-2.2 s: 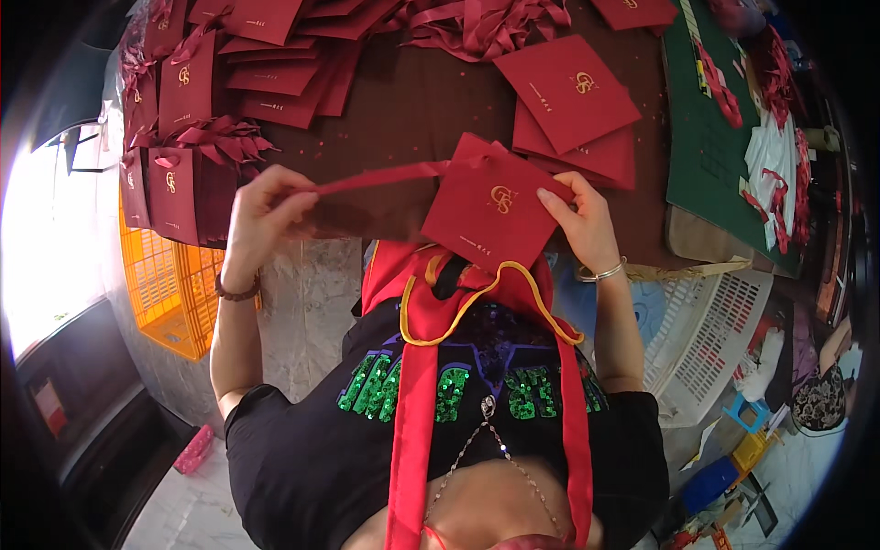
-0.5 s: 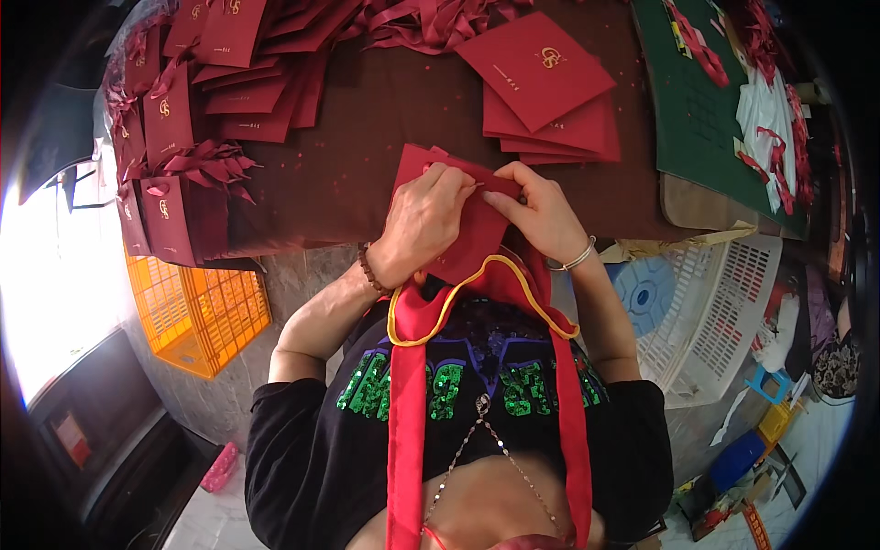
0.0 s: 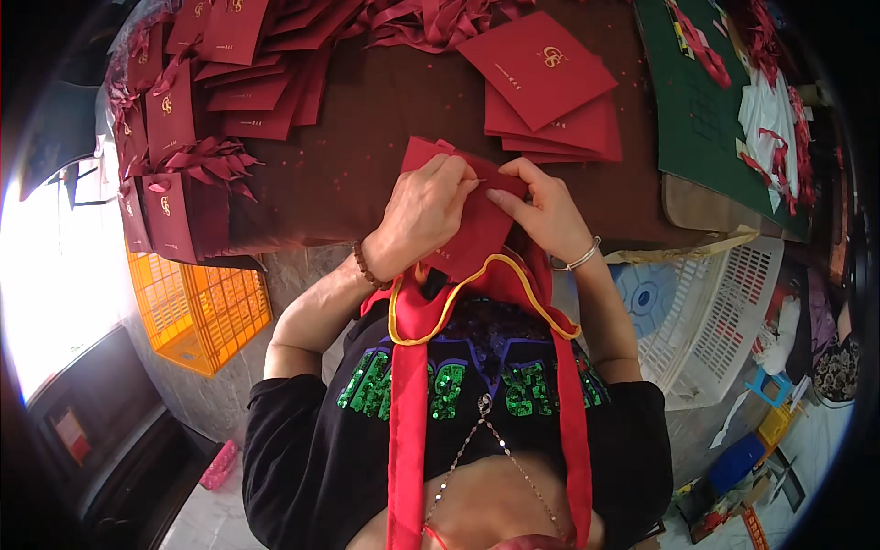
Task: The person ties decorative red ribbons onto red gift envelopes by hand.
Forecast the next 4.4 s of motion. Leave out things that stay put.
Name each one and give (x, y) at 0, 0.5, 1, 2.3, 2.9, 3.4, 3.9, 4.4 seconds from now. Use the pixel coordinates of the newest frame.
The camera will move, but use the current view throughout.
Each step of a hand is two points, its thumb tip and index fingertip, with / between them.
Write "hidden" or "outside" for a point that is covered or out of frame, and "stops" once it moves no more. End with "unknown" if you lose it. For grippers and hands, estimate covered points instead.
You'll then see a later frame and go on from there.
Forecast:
red gift envelope with gold logo: (465, 217) (459, 220) (457, 220) (460, 225) (457, 222) (452, 223) (436, 229) (450, 210)
red satin ribbon: (477, 181) hidden hidden (396, 212) (397, 216) (405, 209) (413, 202) (420, 196)
left hand: (468, 180)/(466, 179) (471, 183)/(469, 180) (467, 180)/(465, 178) (469, 186)/(473, 182) (468, 194)/(469, 187) (469, 186)/(470, 168) (461, 169)/(455, 169) (463, 142)/(458, 153)
right hand: (492, 197)/(501, 177) (484, 199)/(489, 180) (485, 197)/(483, 169) (489, 196)/(483, 176) (489, 198)/(486, 174) (486, 198)/(479, 170) (480, 199)/(485, 181) (473, 188)/(483, 150)

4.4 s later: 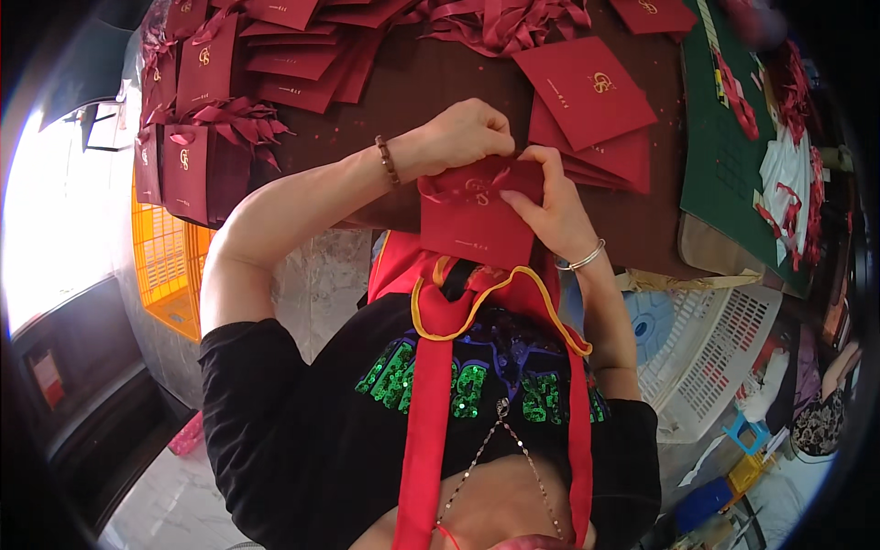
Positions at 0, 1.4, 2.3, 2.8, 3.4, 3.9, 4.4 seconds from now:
red gift envelope with gold logo: (478, 213) (433, 204) (464, 203) (465, 206) (471, 214) stops
red satin ribbon: (451, 194) (429, 99) (504, 127) (478, 116) (488, 117) (495, 119) (496, 119)
red satin ribbon: hidden hidden (480, 47) (425, 84) (372, 117) (325, 153) (343, 180)
left hand: (502, 148)/(496, 158) (469, 142)/(486, 127) (481, 73)/(481, 64) (380, 133)/(378, 132) (372, 135)/(371, 114) (402, 132)/(404, 122) (447, 183)/(453, 169)
right hand: (505, 195)/(521, 160) (495, 169)/(513, 136) (475, 185)/(481, 156) (473, 179)/(488, 165) (489, 178)/(497, 163) (497, 173)/(494, 161) (497, 173)/(493, 161)

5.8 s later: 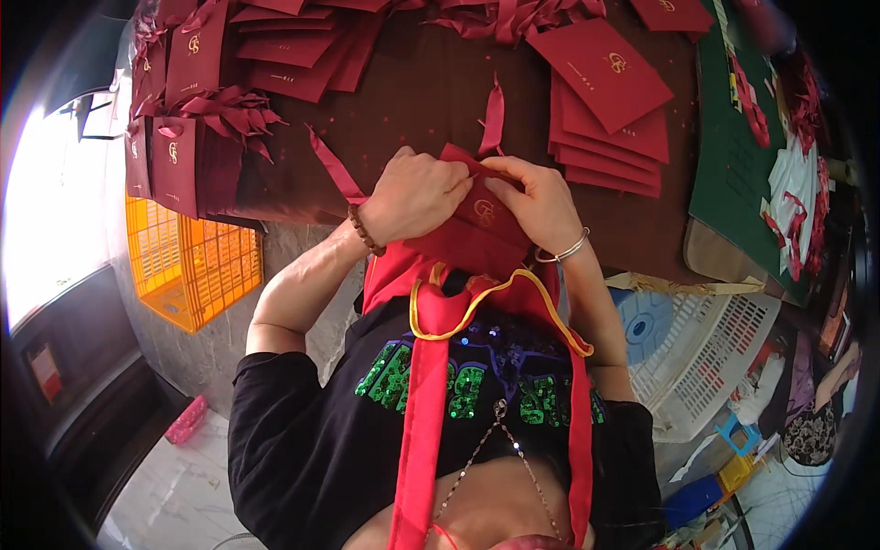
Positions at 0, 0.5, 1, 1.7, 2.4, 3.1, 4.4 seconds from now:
red gift envelope with gold logo: (476, 216) (475, 215) (476, 214) (476, 217) (478, 219) (478, 220) (455, 230)
red satin ribbon: (494, 120) (495, 119) (495, 118) (495, 120) (496, 120) (497, 120) (475, 134)
red satin ribbon: (344, 179) (343, 178) (348, 182) (350, 184) (346, 182) (348, 182) (396, 222)
right hand: (493, 184)/(490, 163) (494, 186)/(488, 165) (495, 184)/(488, 165) (494, 187)/(487, 167) (491, 193)/(483, 171) (491, 193)/(486, 166) (468, 211)/(471, 192)

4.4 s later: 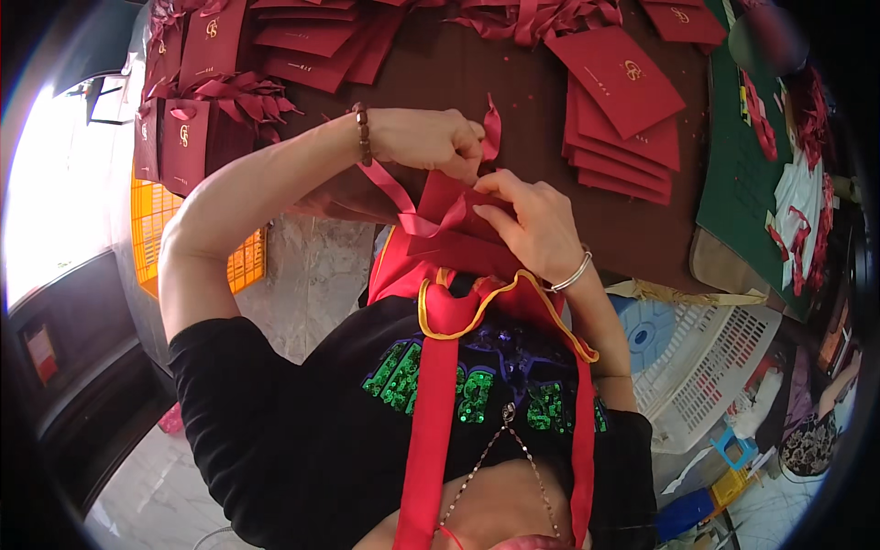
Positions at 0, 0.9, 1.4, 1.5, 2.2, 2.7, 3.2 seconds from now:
red gift envelope with gold logo: (467, 227) (476, 218) (482, 226) (484, 223) (492, 204) (488, 205) (488, 217)
red satin ribbon: (491, 132) (497, 138) (486, 146) (490, 144) (514, 134) (506, 130) (482, 134)
red satin ribbon: (408, 216) (420, 220) (428, 230) (432, 228) (442, 209) (356, 163) (453, 140)
left hand: (465, 183)/(453, 180) (459, 108)/(457, 102) (457, 183)/(458, 169) (457, 188)/(452, 146) (393, 226)/(408, 196) (294, 238)/(292, 156) (483, 202)/(470, 203)
right hand: (481, 209)/(484, 190) (493, 197)/(496, 176) (526, 226)/(535, 206) (527, 222)/(535, 204) (540, 208)/(547, 189) (534, 200)/(539, 182) (522, 201)/(522, 188)

